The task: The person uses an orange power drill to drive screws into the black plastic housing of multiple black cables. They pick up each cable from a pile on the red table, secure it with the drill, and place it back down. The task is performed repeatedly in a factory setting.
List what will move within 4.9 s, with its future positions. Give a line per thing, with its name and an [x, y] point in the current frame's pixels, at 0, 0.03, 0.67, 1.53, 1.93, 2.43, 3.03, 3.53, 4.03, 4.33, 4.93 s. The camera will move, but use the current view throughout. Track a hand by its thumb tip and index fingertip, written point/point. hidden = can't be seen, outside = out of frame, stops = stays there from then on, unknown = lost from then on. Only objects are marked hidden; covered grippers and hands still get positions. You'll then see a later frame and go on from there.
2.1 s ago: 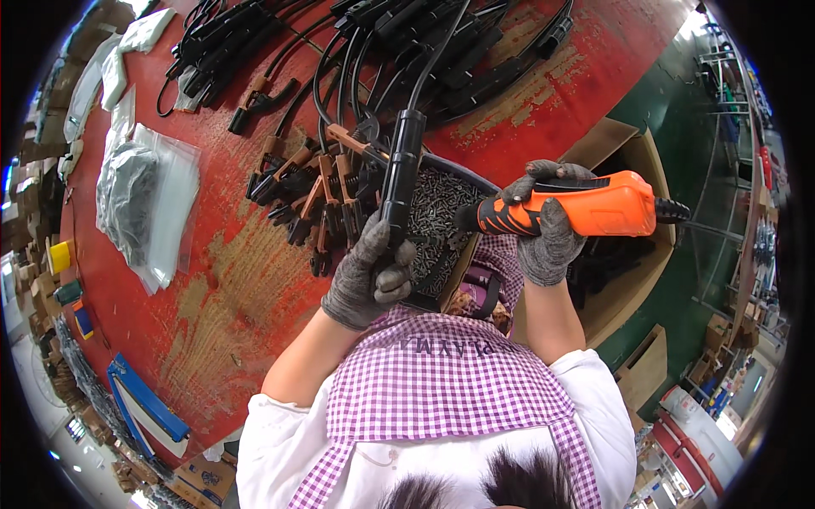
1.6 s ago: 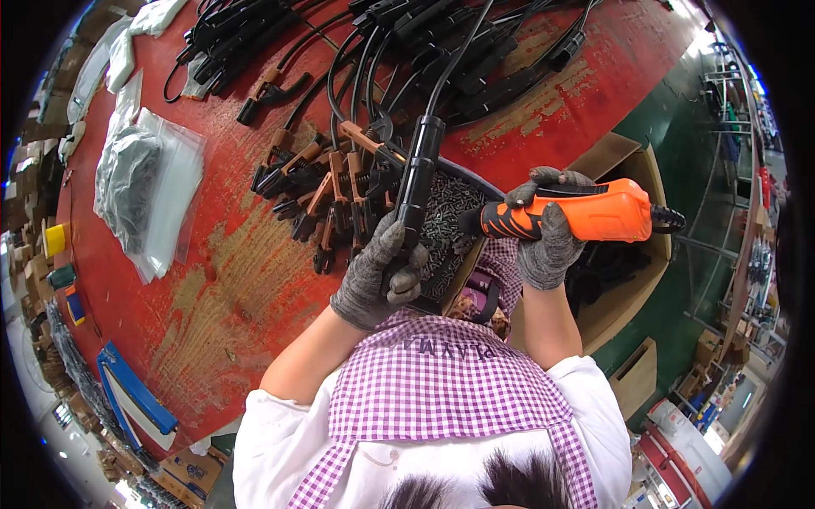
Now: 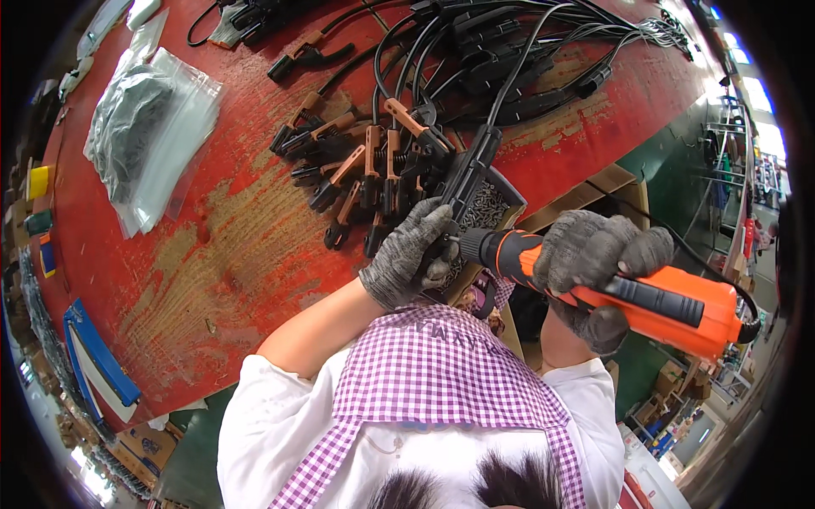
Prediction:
orange power drill: [618, 288] [619, 288] [658, 269] [614, 260] [587, 238] [612, 233] [583, 231] [606, 247] [591, 234] [590, 237] [596, 233]
black cable with clamp handle: [467, 178] [468, 178] [424, 22] hidden hidden hidden hidden hidden hidden hidden hidden
black cable with clamp handle: [309, 46] [309, 46] [309, 46] [437, 9] [539, 162] [548, 153] [524, 155] [473, 130] [473, 142] stops
left hand: [443, 209]/[451, 206] [443, 209]/[451, 206] [401, 80]/[396, 51] [431, 8]/[432, 22] [529, 148]/[528, 162] [537, 48]/[549, 74] [524, 135]/[529, 168] [433, 148]/[480, 156] [442, 168]/[456, 174] [439, 169]/[455, 173] [434, 163]/[460, 173]
right hand: [595, 335]/[638, 259] [592, 334]/[635, 261] [684, 283]/[689, 244] [604, 269]/[604, 225] [590, 255]/[571, 215] [619, 247]/[601, 211] [592, 237]/[567, 203] [597, 238]/[607, 208] [566, 221]/[576, 195] [565, 226]/[578, 197] [572, 228]/[589, 192]

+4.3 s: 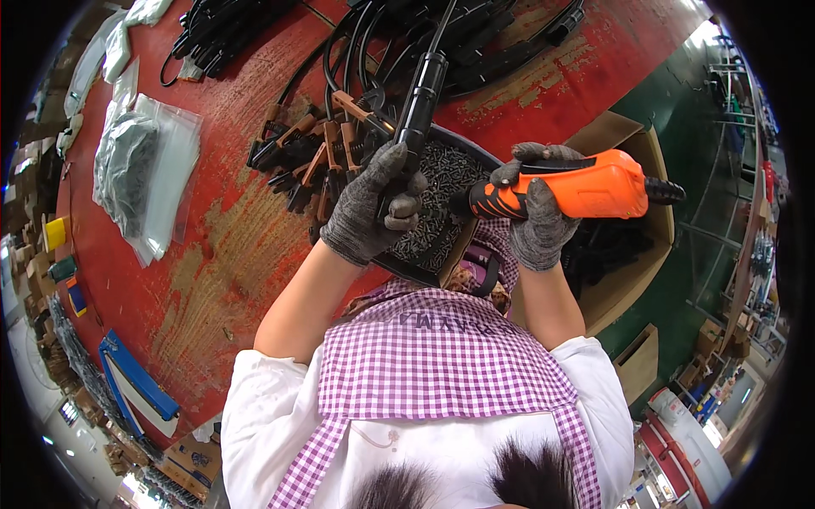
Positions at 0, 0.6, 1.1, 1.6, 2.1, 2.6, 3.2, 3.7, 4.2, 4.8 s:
orange power drill: [567, 191] [570, 185] [569, 187] [562, 178] [566, 185] [619, 214] [589, 179] [591, 179] [585, 181] [552, 126]
left hand: [392, 150]/[413, 151] [389, 146]/[420, 150] [389, 147]/[418, 151] [392, 148]/[418, 150] [391, 147]/[418, 150] [389, 143]/[420, 154] [392, 143]/[419, 158] [402, 150]/[417, 150] [396, 146]/[419, 156] [405, 149]/[430, 160]
right hand: [531, 183]/[547, 148] [537, 184]/[554, 140] [545, 179]/[559, 142] [531, 171]/[549, 132] [549, 178]/[566, 139] [697, 257]/[708, 169] [660, 199]/[658, 119] [647, 196]/[657, 116] [639, 196]/[644, 111] [511, 162]/[518, 53]

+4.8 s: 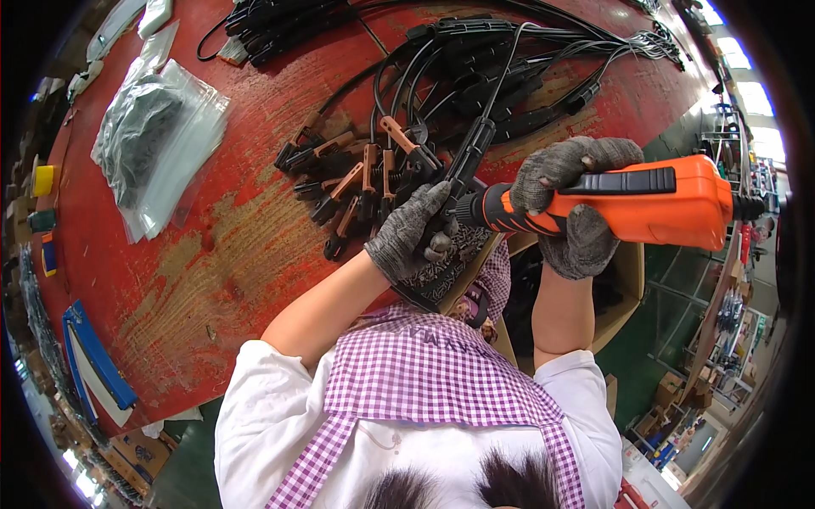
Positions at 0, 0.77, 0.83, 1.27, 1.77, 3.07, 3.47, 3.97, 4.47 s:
orange power drill: [605, 204] [661, 271] [645, 269] [615, 269] [601, 259] [585, 266] [580, 264] [555, 248] [565, 251]
black cable with clamp handle: [466, 163] [402, 28] outside outside hidden hidden hidden hidden hidden
black cable with clamp handle: [399, 135] [399, 135] [399, 135] [399, 135] [399, 135] [400, 95] [355, 34] [519, 182] [517, 177]
left hand: [439, 186]/[458, 200] [388, 78]/[384, 45] [331, 22]/outside [402, 98]/[362, 106] [379, 68]/[354, 63] [409, 79]/[407, 85] [347, 27]/[374, 24] [506, 190]/[514, 187] [504, 79]/[483, 72]
right hand: [577, 221]/[594, 150] [683, 287]/[692, 247] [662, 278]/[669, 239] [616, 271]/[620, 238] [600, 265]/[602, 225] [593, 262]/[590, 231] [589, 258]/[584, 229] [547, 266]/[535, 225] [552, 277]/[537, 233]

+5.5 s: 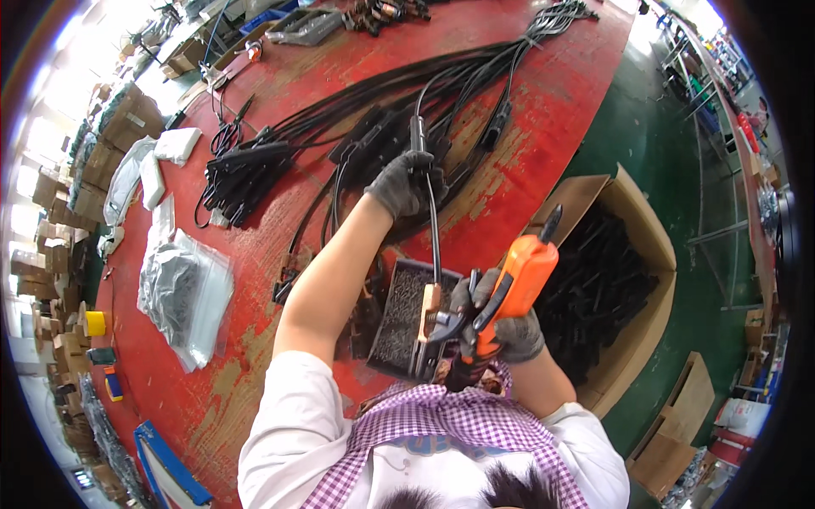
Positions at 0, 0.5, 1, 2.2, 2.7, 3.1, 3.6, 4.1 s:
orange power drill: [506, 303] [477, 288] [502, 275] [477, 281] [467, 319] [455, 314] [461, 318] [414, 328]
black cable with clamp handle: [434, 261] [397, 276] [376, 288] [385, 289] [390, 289] [388, 288] [386, 287] [402, 286]
left hand: [427, 154]/[431, 164] [388, 276]/[423, 285] [353, 318]/[384, 306] [362, 317]/[389, 317] [364, 315]/[395, 319] [366, 315]/[392, 322] [377, 322]/[389, 316] [384, 318]/[399, 318]
right hand: [502, 329]/[480, 298] [482, 281]/[466, 262] [485, 268]/[503, 238] [469, 277]/[485, 240] [518, 327]/[504, 268] [492, 316]/[479, 259] [490, 325]/[494, 263] [426, 355]/[422, 288]

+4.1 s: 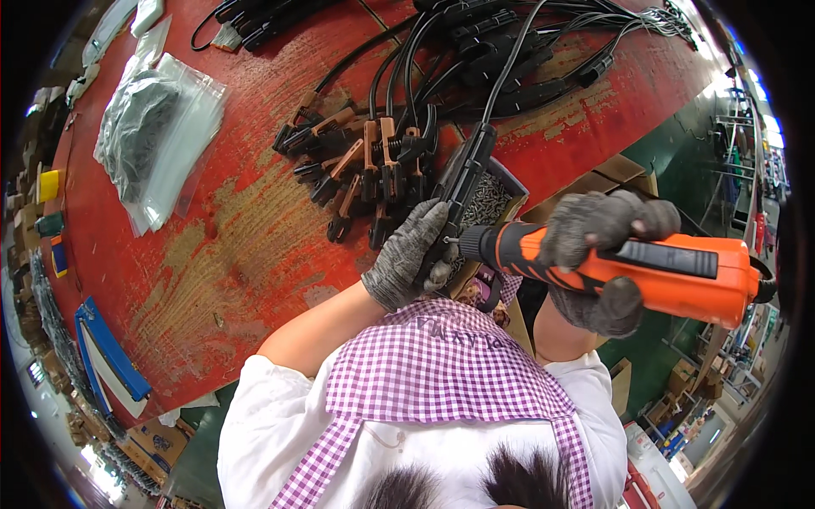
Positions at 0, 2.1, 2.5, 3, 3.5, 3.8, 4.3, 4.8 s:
orange power drill: [618, 267] [557, 209] [568, 217] [574, 197] [605, 222] [617, 224] [606, 206] [635, 252]
black cable with clamp handle: hidden [472, 134] [495, 140] [485, 137] [428, 142] [439, 162] [451, 172] [449, 174]
left hand: [437, 210]/[449, 214] [459, 157]/[475, 141] [522, 47]/[487, 25] [494, 127]/[504, 141] [405, 150]/[456, 160] [409, 193]/[443, 195] [423, 202]/[449, 218] [422, 202]/[449, 215]
right hand: [624, 309]/[656, 225] [551, 232]/[538, 190] [554, 245]/[535, 201] [551, 227]/[537, 184] [610, 219]/[606, 189] [609, 205]/[630, 187] [592, 185]/[611, 173] [681, 273]/[692, 229]

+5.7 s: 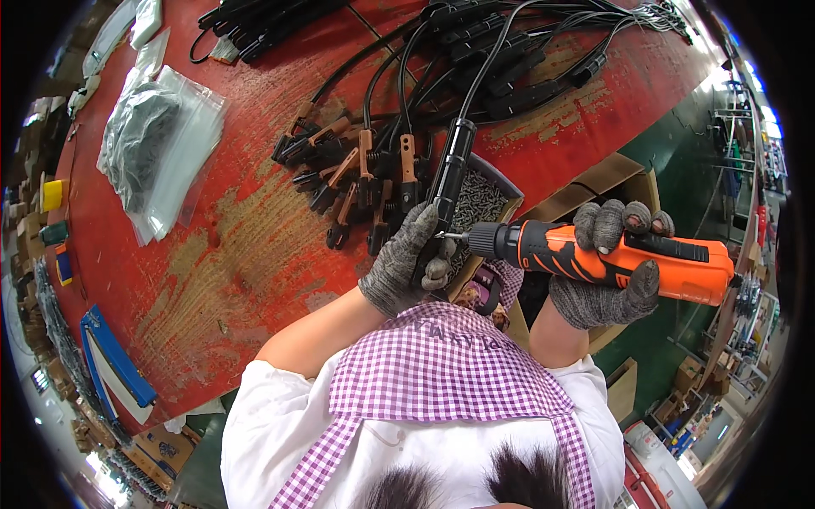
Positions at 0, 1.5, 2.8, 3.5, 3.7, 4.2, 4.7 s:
orange power drill: [609, 257] [638, 262] [572, 226] [547, 205] [549, 202] [600, 240] [590, 216]
black cable with clamp handle: [450, 176] outside outside outside outside hidden hidden
black cable with clamp handle: [407, 158] [407, 158] [485, 147] [457, 138] [472, 151] [392, 142] [414, 155]
left hand: [424, 210]/[446, 233] [276, 16]/outside [492, 34]/[463, 28] [460, 131]/[479, 161] [489, 155]/[505, 184] [380, 163]/[427, 162] [399, 191]/[416, 191]
right hand: [648, 279]/[656, 221] [649, 265]/[653, 230] [558, 254]/[541, 208] [535, 223]/[514, 195] [529, 232]/[512, 193] [606, 234]/[608, 202] [579, 200]/[600, 180]

